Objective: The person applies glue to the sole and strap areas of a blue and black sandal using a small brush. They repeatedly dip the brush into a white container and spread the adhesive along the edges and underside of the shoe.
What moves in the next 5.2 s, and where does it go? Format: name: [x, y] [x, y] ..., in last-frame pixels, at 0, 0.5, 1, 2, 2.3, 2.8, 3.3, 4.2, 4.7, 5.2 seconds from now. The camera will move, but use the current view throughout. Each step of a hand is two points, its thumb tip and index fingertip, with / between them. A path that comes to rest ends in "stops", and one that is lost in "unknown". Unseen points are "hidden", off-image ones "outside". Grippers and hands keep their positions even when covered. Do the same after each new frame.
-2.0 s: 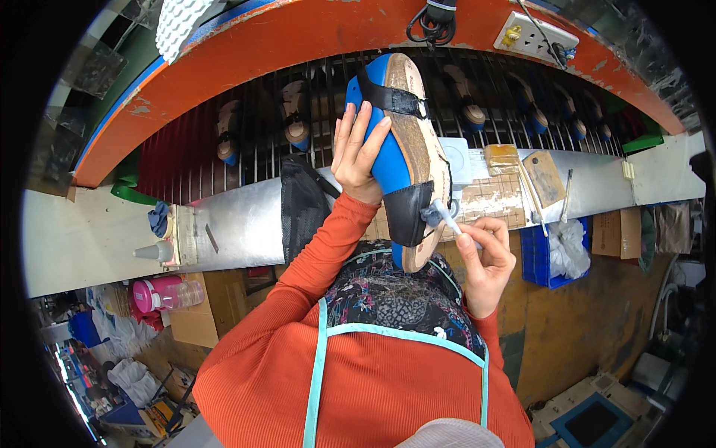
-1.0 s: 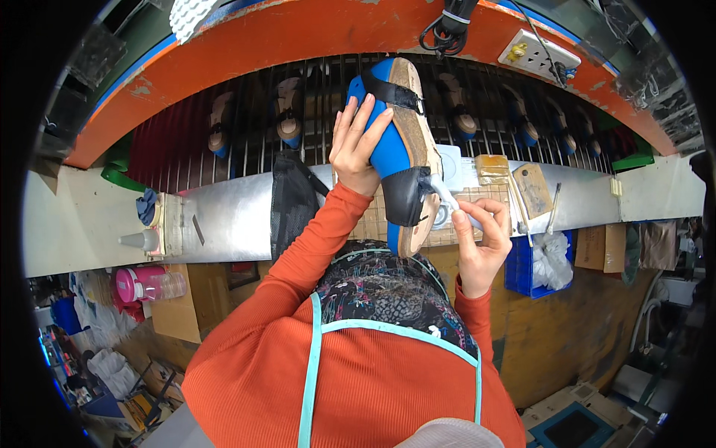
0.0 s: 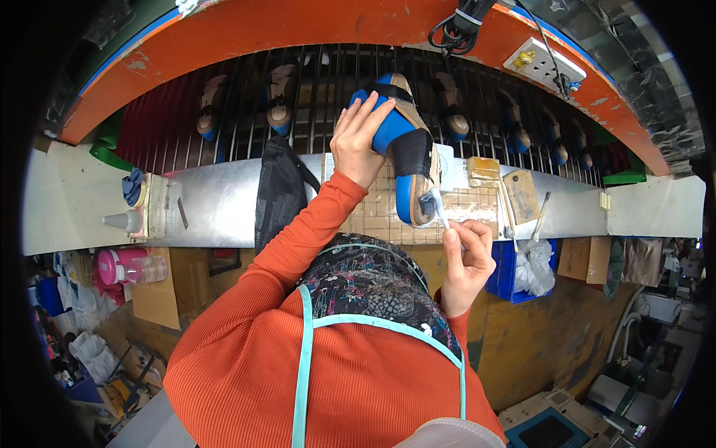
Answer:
black-strapped sandal on blue last: [403, 143] [399, 141] [400, 138] [411, 156] [412, 169] [420, 189] [415, 208] [312, 162] [335, 161] [397, 170]
small white glue brush: [441, 212] [449, 197] [441, 209] [440, 157] [439, 160] [451, 173] [441, 132] [434, 226] [426, 229] [430, 176]
left hand: [388, 136]/[393, 101] [382, 133]/[390, 101] [384, 131]/[386, 99] [401, 198]/[407, 157] [399, 229]/[422, 188] [396, 250]/[429, 217] [391, 262]/[431, 236] [307, 128]/[369, 123] [309, 118]/[365, 141] [376, 133]/[407, 146]
right hand: [444, 233]/[448, 222] [453, 216]/[462, 207] [443, 219]/[451, 209] [448, 167]/[454, 153] [448, 172]/[453, 158] [457, 182]/[461, 168] [459, 147]/[461, 135] [437, 230]/[439, 230] [431, 234]/[428, 236] [442, 194]/[450, 182]

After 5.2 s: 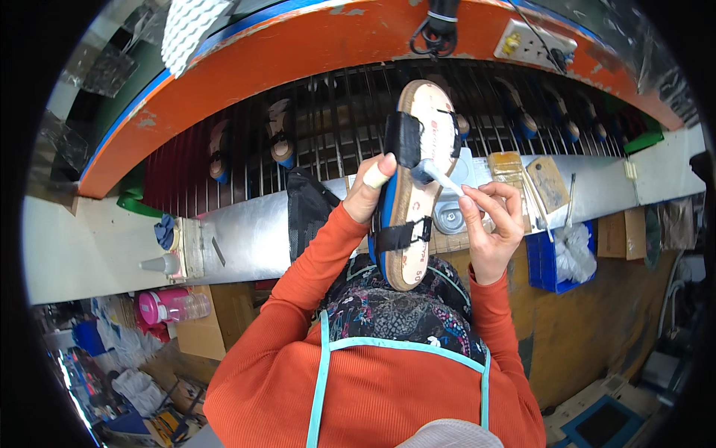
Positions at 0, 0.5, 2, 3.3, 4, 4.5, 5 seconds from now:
black-strapped sandal on blue last: [414, 183] [403, 183] [394, 179] [383, 165] [372, 170] [368, 167] [377, 170]
small white glue brush: [446, 183] [448, 139] [425, 163] [422, 204] [435, 225] [417, 199] [423, 207]
left hand: [385, 151]/[420, 157] [394, 173]/[406, 159] [361, 138]/[396, 146] [352, 123]/[383, 132] [346, 124]/[371, 135] [347, 127]/[366, 137] [356, 112]/[379, 129]
right hand: [461, 198]/[467, 185] [461, 161]/[469, 148] [440, 180]/[444, 168] [439, 214]/[441, 201] [446, 228]/[446, 217] [438, 213]/[440, 200] [437, 215]/[437, 201]

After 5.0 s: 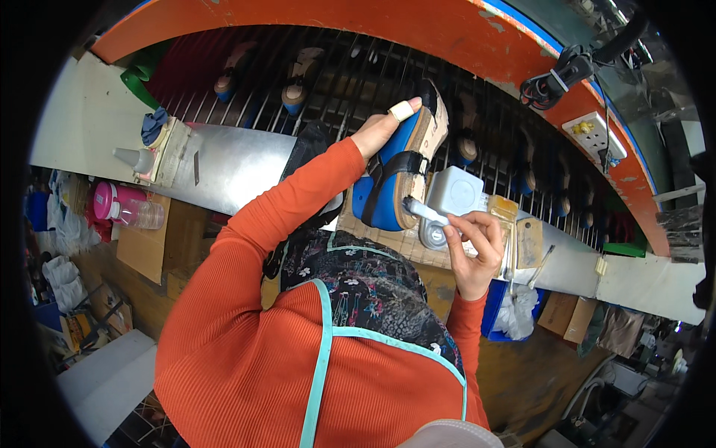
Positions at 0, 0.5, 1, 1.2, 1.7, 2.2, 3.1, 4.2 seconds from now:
black-strapped sandal on blue last: [403, 161] [399, 181] [389, 210] [389, 215] [405, 156] [380, 169] [369, 149] [395, 159]
small white glue brush: [434, 216] [433, 207] [418, 203] [419, 212] [417, 197] [418, 195] [450, 144] [485, 157]
left hand: [415, 101]/[421, 126] [427, 125]/[442, 149] [409, 171]/[433, 217] [407, 177]/[433, 222] [400, 105]/[432, 121] [366, 119]/[404, 145] [362, 127]/[372, 119] [385, 152]/[394, 150]
right hand: [443, 230]/[450, 217] [448, 216]/[453, 202] [437, 204]/[438, 190] [443, 210]/[445, 196] [431, 214]/[436, 204] [442, 213]/[449, 203] [460, 164]/[467, 154] [489, 177]/[507, 170]

